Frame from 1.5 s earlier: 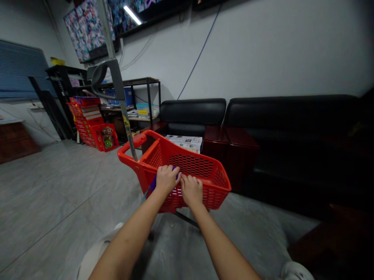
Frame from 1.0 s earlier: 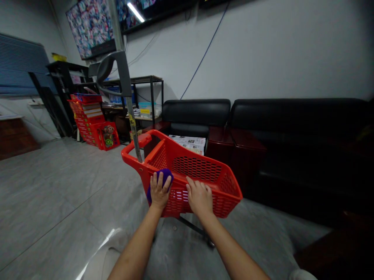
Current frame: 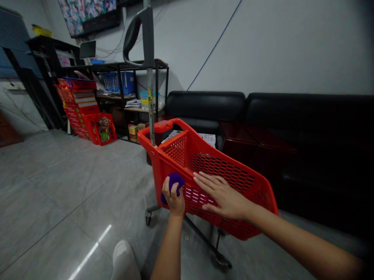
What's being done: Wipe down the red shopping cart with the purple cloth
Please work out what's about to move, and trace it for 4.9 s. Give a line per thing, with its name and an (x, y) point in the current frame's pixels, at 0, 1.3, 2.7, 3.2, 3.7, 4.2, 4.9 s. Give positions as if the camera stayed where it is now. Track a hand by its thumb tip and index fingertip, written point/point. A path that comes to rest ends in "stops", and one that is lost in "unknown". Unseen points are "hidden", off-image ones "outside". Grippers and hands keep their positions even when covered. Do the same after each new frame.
red shopping cart: (200, 179) (197, 168) (199, 166) (200, 165) (199, 163) stops
purple cloth: (174, 184) (176, 177) (198, 187) (195, 188) (200, 188) (200, 189) (206, 200)
left hand: (178, 186)/(177, 181) (179, 177)/(175, 171) (201, 187)/(201, 182) (198, 186)/(196, 182) (203, 187)/(202, 184) (204, 189)/(202, 185) (206, 201)/(205, 197)
right hand: (202, 206)/(194, 179) (222, 202)/(211, 178) (231, 205)/(223, 181) (234, 208)/(226, 185) (225, 208)/(224, 185) (211, 205)/(214, 181) (218, 204)/(222, 180)

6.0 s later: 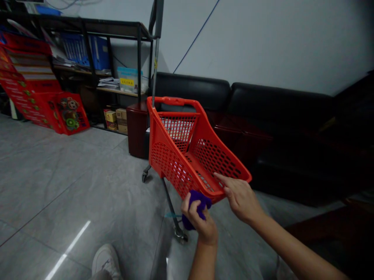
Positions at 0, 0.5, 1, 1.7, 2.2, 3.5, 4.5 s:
red shopping cart: (190, 152) (193, 155) (202, 156) (207, 157) (207, 155) (202, 153) (219, 160)
purple cloth: (197, 205) (163, 185) (165, 183) (173, 191) (192, 200) (178, 198) (180, 194)
left hand: (199, 202)/(196, 198) (160, 183)/(159, 180) (166, 179)/(163, 176) (173, 191)/(171, 188) (195, 197)/(191, 193) (178, 198)/(175, 196) (193, 191)/(188, 190)
right hand: (224, 187)/(215, 174) (198, 195)/(193, 178) (196, 203)/(194, 178) (190, 202)/(193, 176) (203, 207)/(202, 181) (194, 189)/(190, 175) (182, 178)/(180, 164)

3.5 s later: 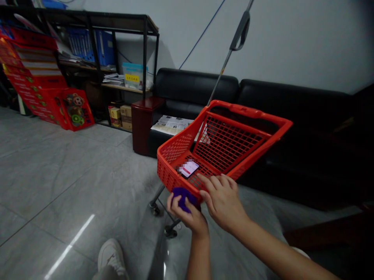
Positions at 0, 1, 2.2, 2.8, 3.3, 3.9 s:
red shopping cart: (210, 154) (228, 161) (248, 178) (259, 175) (255, 174) (249, 164)
purple cloth: (183, 199) (186, 194) (183, 182) (208, 186) (201, 184) (231, 195)
left hand: (184, 199)/(181, 197) (199, 192)/(194, 191) (187, 180)/(183, 179) (217, 186)/(213, 183) (205, 181)/(201, 180) (246, 196)/(242, 192)
right hand: (201, 190)/(197, 176) (189, 178)/(186, 164) (215, 189)/(210, 169) (223, 191)/(219, 170) (254, 188)/(253, 168) (244, 178)/(241, 161)

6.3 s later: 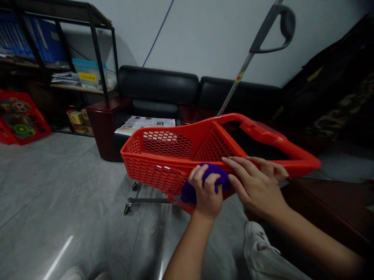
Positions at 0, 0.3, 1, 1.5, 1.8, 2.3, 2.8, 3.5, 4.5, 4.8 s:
red shopping cart: (202, 159) (210, 166) (226, 176) (239, 188) (252, 196) (252, 199) (260, 214) (251, 210) (306, 228) (280, 215)
purple cloth: (207, 179) (192, 167) (190, 184) (201, 186) (280, 203) (264, 193) (248, 206) (274, 220) (310, 273) (221, 237)
left hand: (217, 177)/(215, 173) (199, 163)/(195, 156) (225, 171)/(216, 166) (222, 176)/(213, 171) (304, 192)/(279, 178) (284, 188)/(263, 177) (262, 192)/(250, 184) (297, 211)/(273, 194) (348, 248)/(303, 219) (245, 179)/(239, 179)
right hand: (229, 174)/(223, 159) (249, 178)/(238, 162) (285, 191)/(266, 174) (334, 202)/(312, 186) (347, 211)/(316, 191) (364, 208)/(333, 186) outside/(339, 210) outside/(310, 190) (311, 209)/(275, 183) (317, 215)/(279, 187)

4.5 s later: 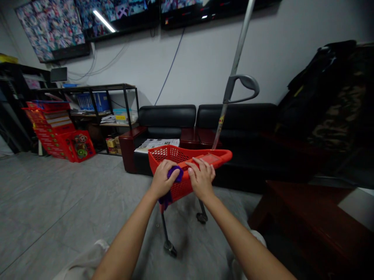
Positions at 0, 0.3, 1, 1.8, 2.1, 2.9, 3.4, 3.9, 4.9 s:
purple cloth: (172, 177) (162, 179) (153, 177) (167, 165) (152, 176) (177, 168) (160, 161) (169, 163) (167, 169)
left hand: (177, 169)/(178, 168) (170, 160)/(172, 161) (172, 162)/(170, 162) (171, 159)/(168, 157) (170, 159)/(168, 157) (182, 159)/(180, 154) (164, 152)/(163, 150) (172, 155)/(171, 152) (170, 162)/(170, 159)
right hand: (190, 169)/(186, 163) (190, 170)/(186, 164) (189, 167)/(189, 157) (192, 169)/(190, 159) (201, 171)/(199, 163) (190, 173)/(190, 164) (200, 176)/(195, 167) (194, 177)/(192, 166) (189, 178)/(199, 164)

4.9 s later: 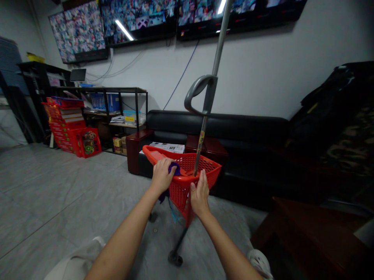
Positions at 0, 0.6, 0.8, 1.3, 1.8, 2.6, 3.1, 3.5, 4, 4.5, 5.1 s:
red shopping cart: (185, 177) (184, 178) (185, 177) (183, 181) (178, 183) (178, 184) (179, 183) (178, 182) (178, 182) (175, 179) (174, 178)
purple cloth: (171, 173) (169, 171) (160, 186) (158, 186) (154, 189) (151, 184) (161, 185) (163, 189) (154, 189) (150, 186) (148, 186)
left hand: (175, 166)/(175, 163) (168, 165)/(167, 161) (177, 179)/(178, 172) (168, 189)/(174, 183) (170, 185)/(174, 178) (166, 175)/(165, 171) (177, 178)/(173, 177) (179, 181)/(175, 181) (174, 179)/(170, 179) (170, 176)/(166, 176) (169, 177)/(165, 176)
right hand: (192, 184)/(202, 171) (185, 181)/(188, 174) (182, 184)/(184, 175) (185, 183)/(184, 175) (175, 190)/(172, 182) (183, 193)/(182, 183) (186, 192)/(186, 183) (181, 193)/(182, 184) (187, 199)/(189, 188) (193, 199)/(193, 193) (187, 199)/(188, 191)

